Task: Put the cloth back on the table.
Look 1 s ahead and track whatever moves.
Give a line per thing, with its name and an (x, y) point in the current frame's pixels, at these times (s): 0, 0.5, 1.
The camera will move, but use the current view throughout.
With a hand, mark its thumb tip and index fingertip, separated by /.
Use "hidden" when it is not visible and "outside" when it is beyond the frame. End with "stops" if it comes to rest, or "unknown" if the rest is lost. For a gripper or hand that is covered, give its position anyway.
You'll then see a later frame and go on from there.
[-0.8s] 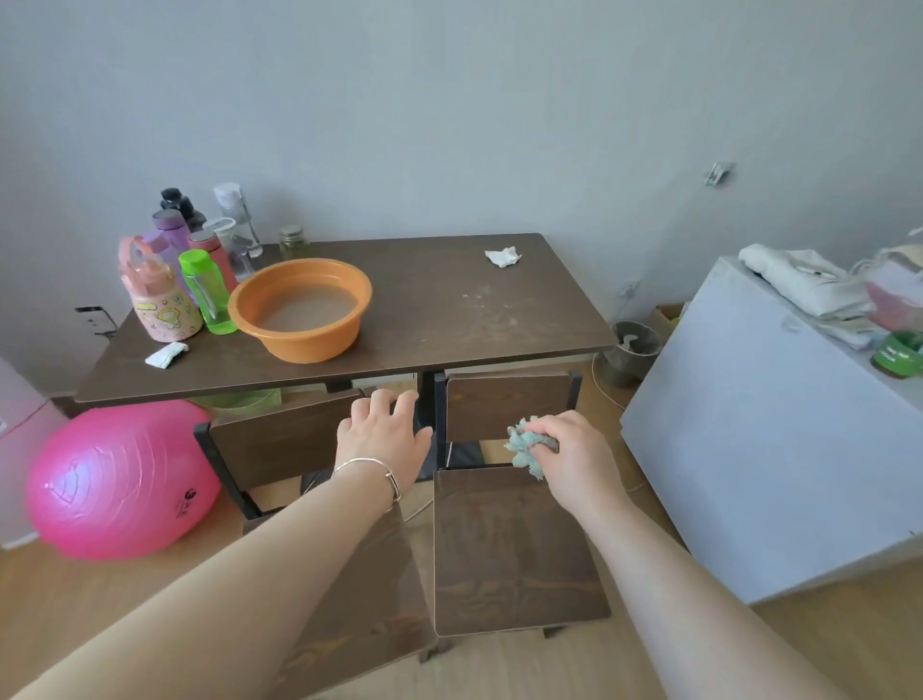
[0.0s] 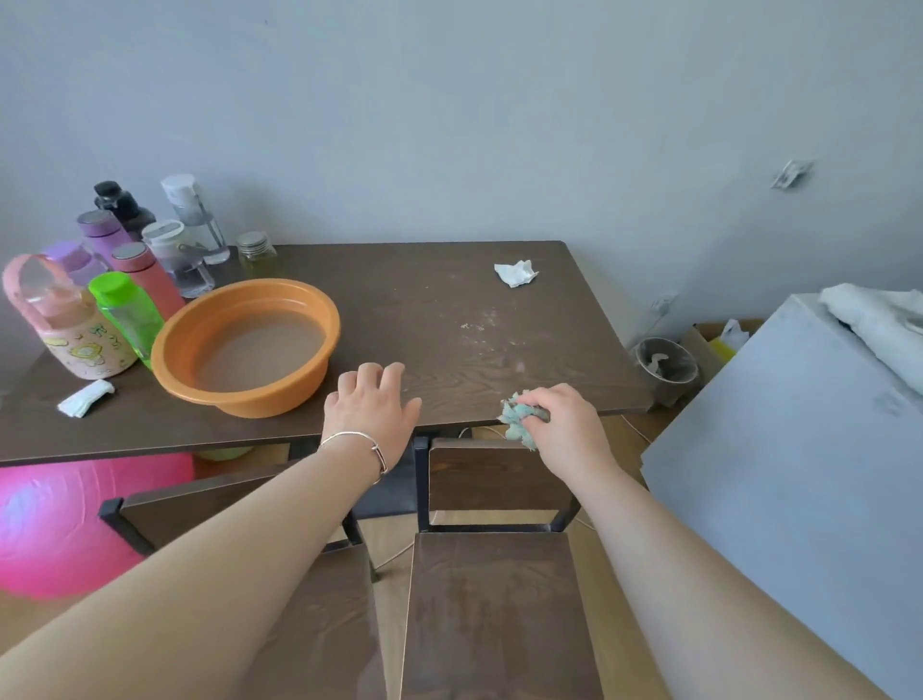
crumpled light green cloth: (521, 420) (483, 351) (478, 370)
left hand: (415, 393)/(399, 359) (435, 349)/(415, 329) (433, 341)/(414, 322)
right hand: (529, 411)/(522, 393) (494, 348)/(481, 343) (491, 378)/(478, 365)

